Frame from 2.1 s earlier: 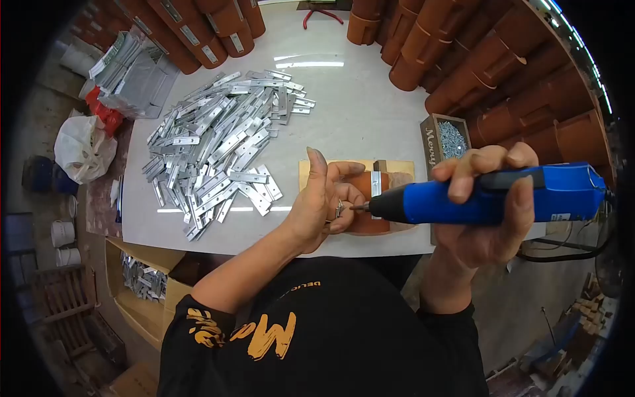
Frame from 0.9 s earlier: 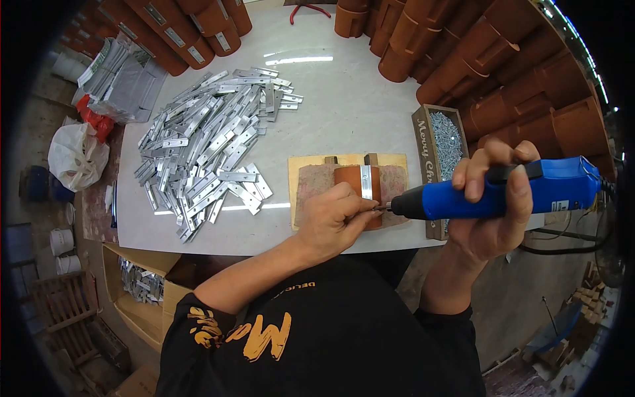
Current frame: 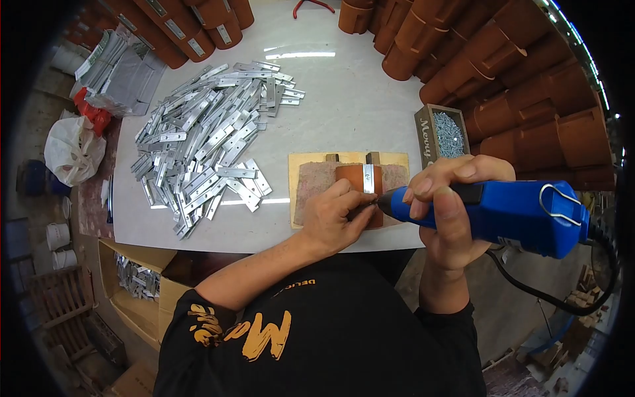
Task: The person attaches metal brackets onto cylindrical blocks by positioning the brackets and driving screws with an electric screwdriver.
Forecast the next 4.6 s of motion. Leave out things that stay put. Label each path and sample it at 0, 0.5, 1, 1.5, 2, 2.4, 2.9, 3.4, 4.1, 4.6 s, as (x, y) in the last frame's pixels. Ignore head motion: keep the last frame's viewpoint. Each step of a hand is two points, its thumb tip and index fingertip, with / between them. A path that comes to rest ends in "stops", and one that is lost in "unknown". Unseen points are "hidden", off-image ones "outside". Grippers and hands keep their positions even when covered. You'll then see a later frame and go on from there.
blue electric screwdriver: (491, 210) (475, 209) (483, 207) (434, 203) (415, 207) (414, 206) (414, 208) (424, 214) (410, 224) (398, 220)
brown cylindrical block: (359, 195) (358, 194) (360, 192) (364, 197) (374, 210) (367, 196) (358, 195) stops
flat metal bracket: hidden hidden hidden hidden hidden hidden hidden (267, 79) (365, 150) (353, 146)
left hand: (369, 209)/(371, 199) (378, 218)/(373, 184) (378, 217)/(369, 177) (352, 241)/(354, 165) (373, 242)/(396, 176) (368, 230)/(372, 161) (296, 120)/(283, 99) (270, 87)/(258, 87) (359, 142)/(368, 128) (348, 138)/(357, 127)
right hand: (433, 191)/(467, 165) (410, 192)/(445, 167) (431, 230)/(455, 180) (417, 198)/(413, 191) (400, 205)/(397, 192) (399, 202)/(394, 189) (396, 205)/(397, 193) (408, 216)/(407, 192) (385, 228)/(396, 209) (372, 226)/(388, 205)

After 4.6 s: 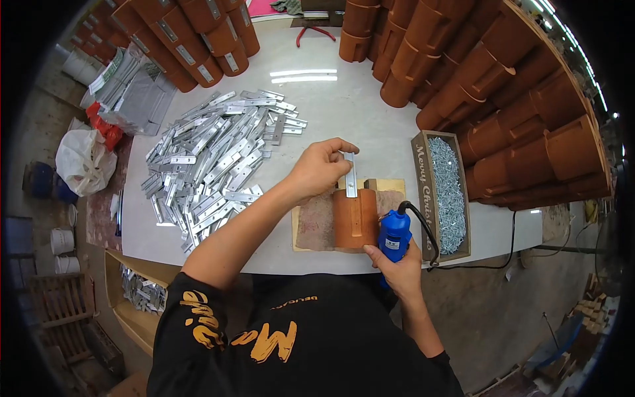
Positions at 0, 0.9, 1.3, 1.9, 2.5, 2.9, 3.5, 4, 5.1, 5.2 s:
blue electric screwdriver: (393, 243) (388, 236) (427, 239) (483, 244) (489, 243) (490, 241) (498, 239) (497, 238) (503, 231) (500, 223)
flat metal bracket: (350, 175) (356, 218) (355, 212) stops
small silver screws: hidden hidden hidden (323, 265) (337, 268) (334, 266) (327, 264) (335, 258) (342, 241) (342, 245)
left hand: (346, 167)/(354, 156) (359, 200)/(359, 184) (310, 177)/(312, 169) (329, 245)/(336, 245) (345, 253)/(349, 255) (343, 251)/(339, 256) (334, 228)/(342, 242) (332, 230)/(341, 248) (338, 225)/(339, 247) (339, 225)/(340, 247)
right hand: (368, 249)/(384, 229) (366, 248)/(384, 230) (405, 240)/(414, 221) (477, 234)/(477, 214) (482, 233)/(479, 214) (479, 233)/(480, 212) (495, 231)/(492, 209) (499, 226)/(496, 207) (510, 219)/(506, 198) (511, 212)/(506, 190)

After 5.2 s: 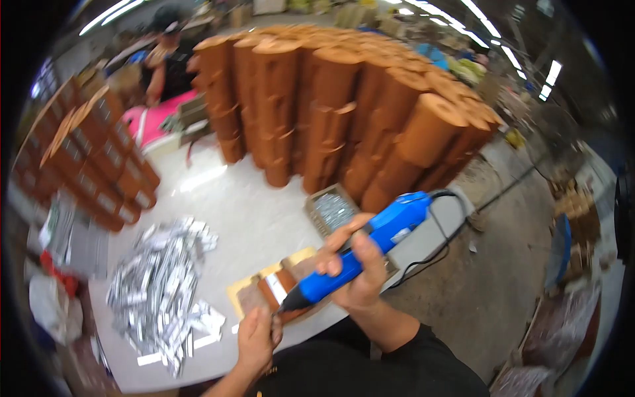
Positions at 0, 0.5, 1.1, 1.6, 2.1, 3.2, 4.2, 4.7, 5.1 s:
blue electric screwdriver: (359, 250) (328, 246) (279, 248) (289, 242) (286, 245) (284, 240) (274, 274) (321, 262) (337, 261)
small silver screws: (274, 320) hidden hidden hidden hidden hidden (248, 320) (268, 303) (278, 302)
left hand: (264, 307)/(274, 322) (266, 302)/(255, 281) (294, 322)/(261, 282) (295, 318)/(266, 284) (295, 317)/(264, 273) (294, 317)/(266, 276) (199, 286)/(258, 282) (273, 308)/(271, 304) (279, 306)/(274, 303)
right hand: (363, 238)/(353, 223) (345, 218)/(333, 205) (256, 252)/(254, 226) (256, 251)/(264, 227) (251, 254)/(261, 232) (248, 257)/(250, 241) (262, 270)/(260, 247) (343, 238)/(326, 221) (363, 236)/(345, 223)

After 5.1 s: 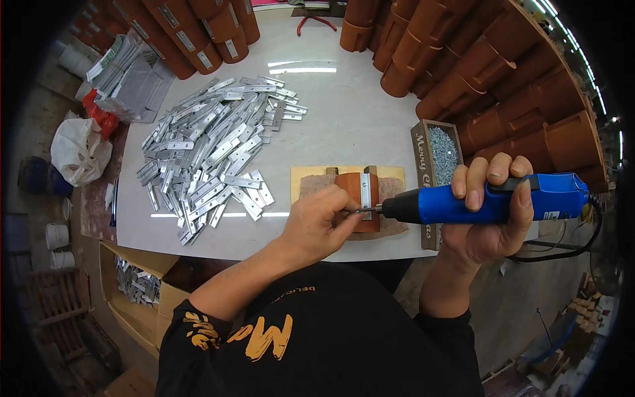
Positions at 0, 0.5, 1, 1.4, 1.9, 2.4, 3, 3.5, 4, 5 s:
blue electric screwdriver: (486, 201) (486, 199) (479, 197) (475, 192) (457, 192) (447, 188) (504, 241) (426, 237) (428, 244) (465, 247)
brown cylindrical block: (358, 202) (358, 202) (357, 202) (357, 202) (356, 201) (356, 202) (357, 202) (374, 225) (291, 76) (261, 36)
left hand: (358, 215)/(355, 209) (364, 215)/(363, 210) (371, 217)/(368, 207) (370, 215)/(367, 206) (373, 219)/(369, 184) (374, 219)/(368, 179) (368, 219)/(331, 174) (358, 248)/(359, 205) (300, 87)/(268, 68) outside
right hand: (526, 194)/(522, 168) (508, 188)/(507, 162) (458, 187)/(474, 165) (437, 178)/(460, 160) (415, 183)/(437, 161) (397, 209)/(412, 159) (499, 274)/(522, 186) (402, 249)/(405, 219) (407, 250)/(418, 217) (442, 261)/(453, 223)

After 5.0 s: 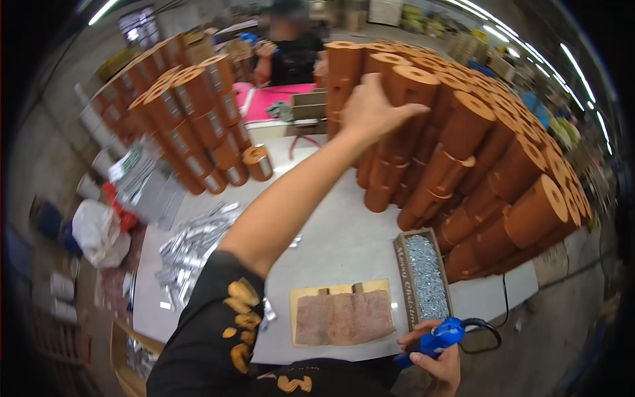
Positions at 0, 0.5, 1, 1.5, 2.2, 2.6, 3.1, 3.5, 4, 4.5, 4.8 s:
blue electric screwdriver: (433, 342) (452, 360) (437, 345) (421, 336) (402, 330) (382, 316) (396, 332) (412, 330) (409, 327) (409, 338) (408, 342)
brown cylindrical block: (258, 163) (258, 163) (258, 163) (258, 163) (258, 163) (258, 163) (257, 160) (259, 157) (318, 198) (325, 220) (326, 228)
brown cylindrical block: (412, 93) (381, 174) (344, 313) (345, 316) (358, 316) (350, 327) (344, 321) stops
left hand: (419, 112)/(372, 79) (389, 190)/(361, 148) (352, 330)/(324, 286) (341, 344)/(340, 289) (348, 346)/(335, 305) (344, 363)/(341, 351) (279, 164)/(245, 166) (274, 154)/(244, 152) (294, 183)/(310, 181) (302, 207)/(326, 181) (302, 222)/(328, 188)
right hand: (411, 357)/(421, 325) (439, 365)/(453, 333) (457, 333)/(446, 323) (414, 336)/(412, 325) (387, 328)/(392, 306) (370, 310)/(369, 302) (377, 329)/(385, 313) (394, 331)/(403, 318) (390, 329)/(398, 313) (391, 338)/(398, 322) (388, 340)/(396, 324)

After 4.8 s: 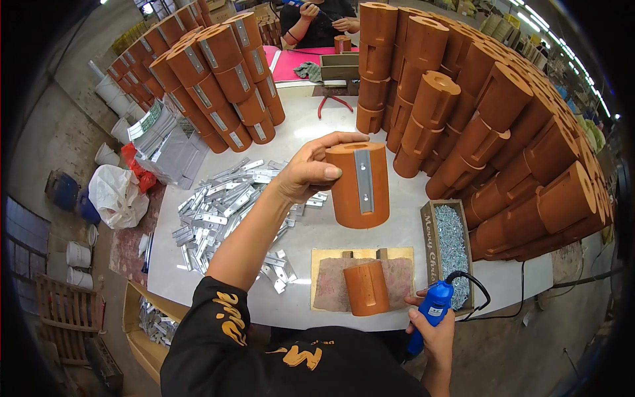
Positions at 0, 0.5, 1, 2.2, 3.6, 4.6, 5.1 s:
blue electric screwdriver: (430, 316) (429, 316) (424, 318) (426, 311) (443, 324) (399, 305) (400, 308)
brown cylindrical block: (358, 185) (369, 192) (350, 182) (291, 120) stops
flat metal bracket: hidden hidden hidden hidden (310, 188) (363, 256) (366, 290)
left hand: (337, 173)/(363, 142) (357, 202)/(369, 145) (357, 195)/(335, 158) (214, 367)/(268, 380) (317, 200)/(311, 186) (365, 245)/(359, 239) (368, 296)/(370, 267)
right hand: (411, 312)/(420, 295) (411, 313)/(421, 296) (409, 309)/(416, 292) (409, 308)/(420, 289) (429, 318)/(441, 297) (380, 312)/(396, 291) (381, 314)/(394, 299)

